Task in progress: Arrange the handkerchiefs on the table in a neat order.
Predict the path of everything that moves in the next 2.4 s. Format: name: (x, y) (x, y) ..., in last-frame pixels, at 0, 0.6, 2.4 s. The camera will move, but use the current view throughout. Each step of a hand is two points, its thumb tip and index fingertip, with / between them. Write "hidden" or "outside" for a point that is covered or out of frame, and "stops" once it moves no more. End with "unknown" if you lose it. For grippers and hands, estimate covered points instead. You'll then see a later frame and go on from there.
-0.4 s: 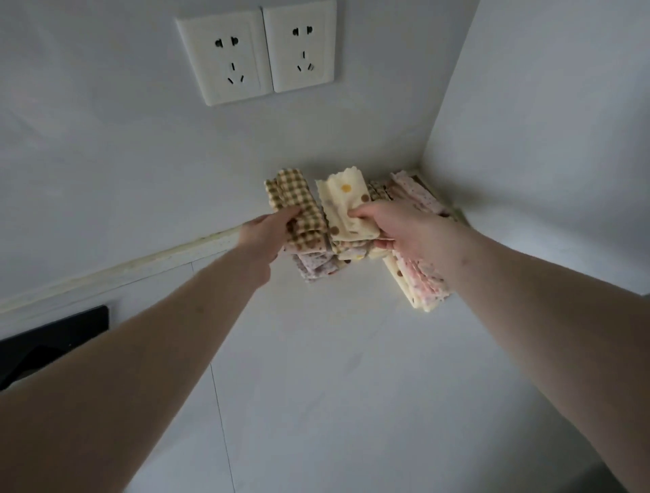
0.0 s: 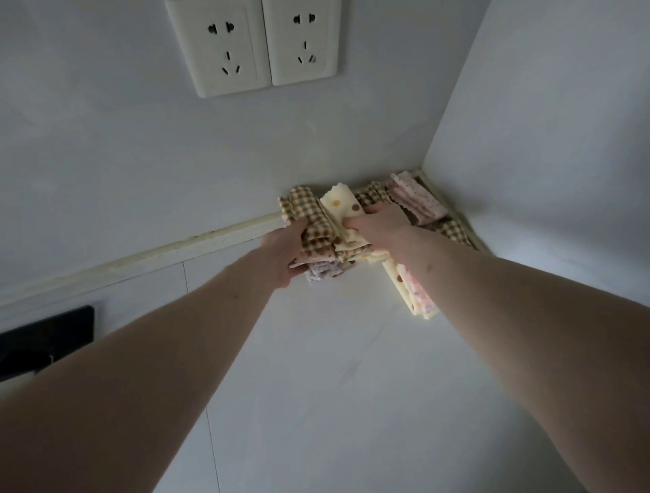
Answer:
brown checkered handkerchief stack: (310, 226) (311, 200) (311, 200)
cream polka-dot handkerchief stack: (345, 219) (368, 222) (368, 222)
pink floral handkerchief stack: (413, 290) (413, 290) (404, 196)
brown checkered handkerchief stack: (454, 233) hidden (433, 185)
left hand: (311, 218)/(309, 233) (325, 216)/(304, 200) (391, 182)/(363, 174)
right hand: (345, 220)/(353, 217) (423, 212)/(420, 206) (451, 192)/(452, 187)

